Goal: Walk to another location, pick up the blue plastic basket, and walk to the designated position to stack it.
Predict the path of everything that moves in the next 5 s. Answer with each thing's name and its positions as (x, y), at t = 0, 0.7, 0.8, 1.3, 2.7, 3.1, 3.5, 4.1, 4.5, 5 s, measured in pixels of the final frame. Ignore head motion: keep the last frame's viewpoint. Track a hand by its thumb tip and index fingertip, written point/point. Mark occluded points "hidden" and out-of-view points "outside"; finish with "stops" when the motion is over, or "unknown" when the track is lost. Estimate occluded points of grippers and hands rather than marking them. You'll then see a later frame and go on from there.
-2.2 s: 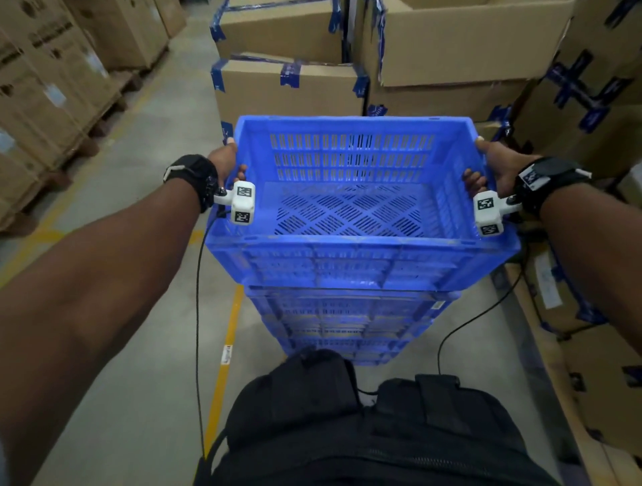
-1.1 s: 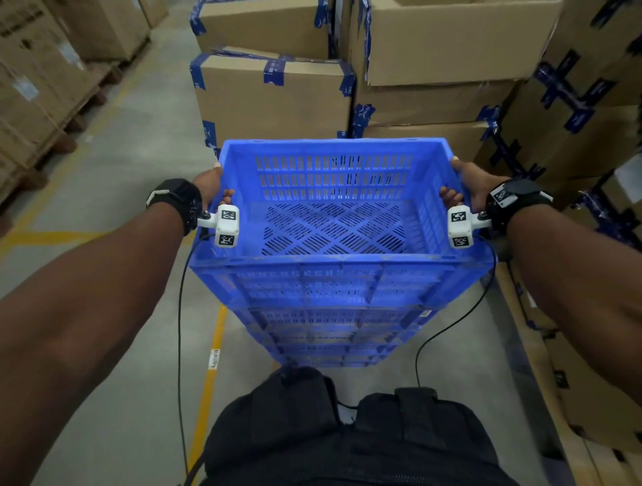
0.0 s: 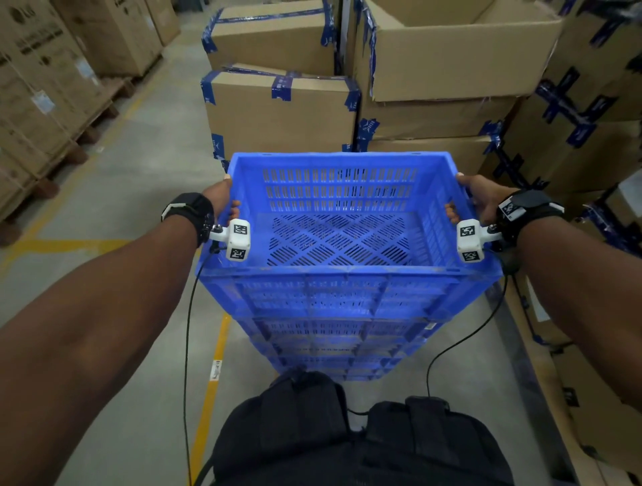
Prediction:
bright blue plastic basket: (346, 233) (334, 226) (334, 226) (334, 226) hidden hidden hidden hidden hidden hidden
left hand: (229, 173)/(238, 196) (217, 140)/(209, 134) (208, 154)/(194, 140) outside unknown
right hand: (456, 176)/(444, 203) (436, 124)/(457, 125) (411, 133)/(431, 121) (176, 280)/(177, 236) unknown

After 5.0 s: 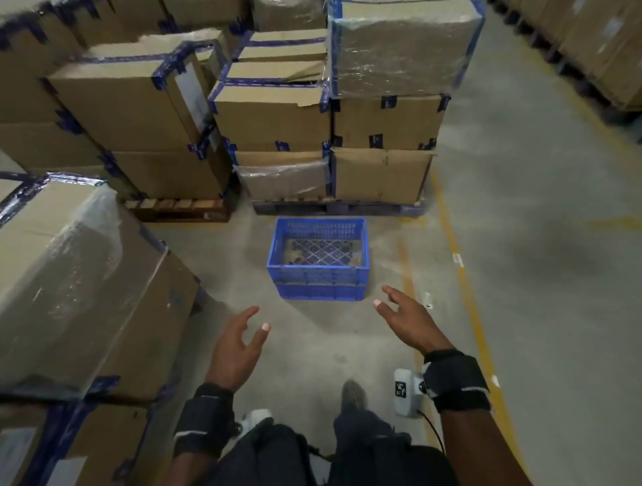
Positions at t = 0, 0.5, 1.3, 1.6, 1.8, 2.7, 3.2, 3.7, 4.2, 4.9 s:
dusty blue lattice-bottom basket: (320, 251) (320, 251) (320, 251) (322, 252) (322, 252) (318, 225) (323, 161) (355, 151) (400, 196) (464, 464)
left hand: (266, 329)/(260, 311) (268, 222)/(263, 218) (278, 233)/(271, 234) (278, 232)/(276, 248) (274, 231)/(276, 248) (269, 199)/(270, 215) (256, 125)/(255, 148) (301, 95)/(293, 120) (397, 112)/(376, 131) (629, 363)/(557, 341)
right hand: (375, 305)/(382, 290) (340, 210)/(346, 212) (357, 234)/(366, 239) (360, 232)/(363, 247) (360, 226)/(360, 248) (369, 200)/(367, 215) (390, 116)/(392, 142) (441, 119)/(432, 147) (502, 217)/(464, 245) outside

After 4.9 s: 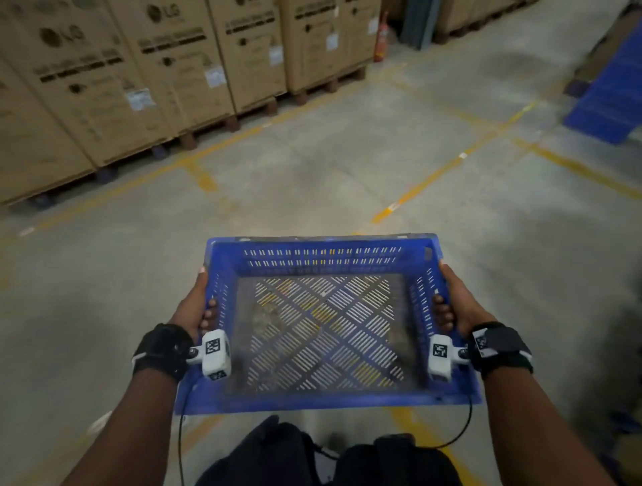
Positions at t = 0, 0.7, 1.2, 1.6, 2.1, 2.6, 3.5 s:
dusty blue lattice-bottom basket: (326, 324) (453, 193) (548, 150) (587, 114) (638, 77) outside outside
left hand: (203, 266)/(204, 307) (403, 112)/(388, 139) (498, 86)/(488, 105) (536, 66)/(530, 79) (598, 34)/(591, 45) (628, 6)/(623, 19) outside
right hand: (437, 261)/(442, 301) (576, 196)/(556, 225) outside outside outside outside outside

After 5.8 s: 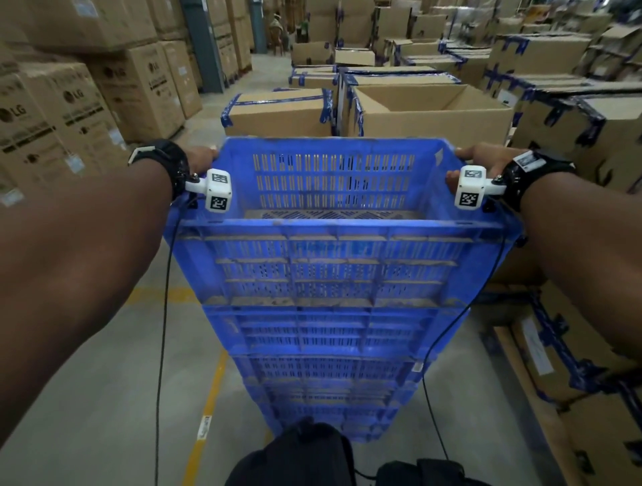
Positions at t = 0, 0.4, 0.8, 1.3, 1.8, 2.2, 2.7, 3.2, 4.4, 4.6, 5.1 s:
dusty blue lattice-bottom basket: (339, 220) (339, 221) (324, 226) (324, 226) (324, 226) (324, 226) hidden hidden hidden hidden hidden
left hand: (215, 155)/(213, 165) (215, 156)/(212, 165) (217, 151)/(214, 164) (215, 109)/(199, 121) (167, 133)/(149, 115) (45, 402)/outside unknown

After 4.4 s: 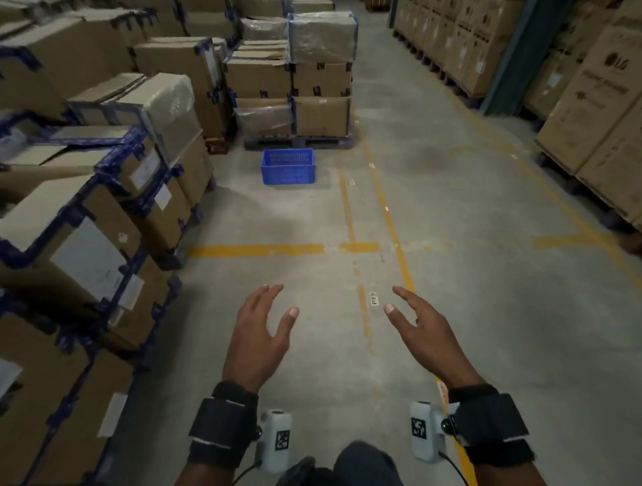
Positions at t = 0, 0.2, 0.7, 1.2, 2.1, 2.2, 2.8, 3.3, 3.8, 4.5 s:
blue solid-bottom basket: (288, 166) (288, 166) (288, 166) (288, 166) (288, 166) (288, 166) (288, 166) (288, 166) (290, 166) (289, 145)
left hand: (293, 315)/(285, 290) (287, 237)/(280, 221) (269, 134)/(264, 132) (260, 85)/(256, 84) (260, 61)/(257, 62) (260, 63)/(258, 64) (266, 101)/(265, 107) (266, 141)/(264, 151) (264, 152)/(268, 156) (263, 131)/(264, 136)
right hand: (389, 309)/(393, 289) (358, 235)/(363, 224) (313, 136)/(316, 135) (294, 90)/(298, 91) (291, 66)/(295, 70) (292, 67)/(295, 72) (304, 101)/(305, 110) (307, 143)/(309, 153) (313, 150)/(309, 157) (312, 128)/(311, 134)

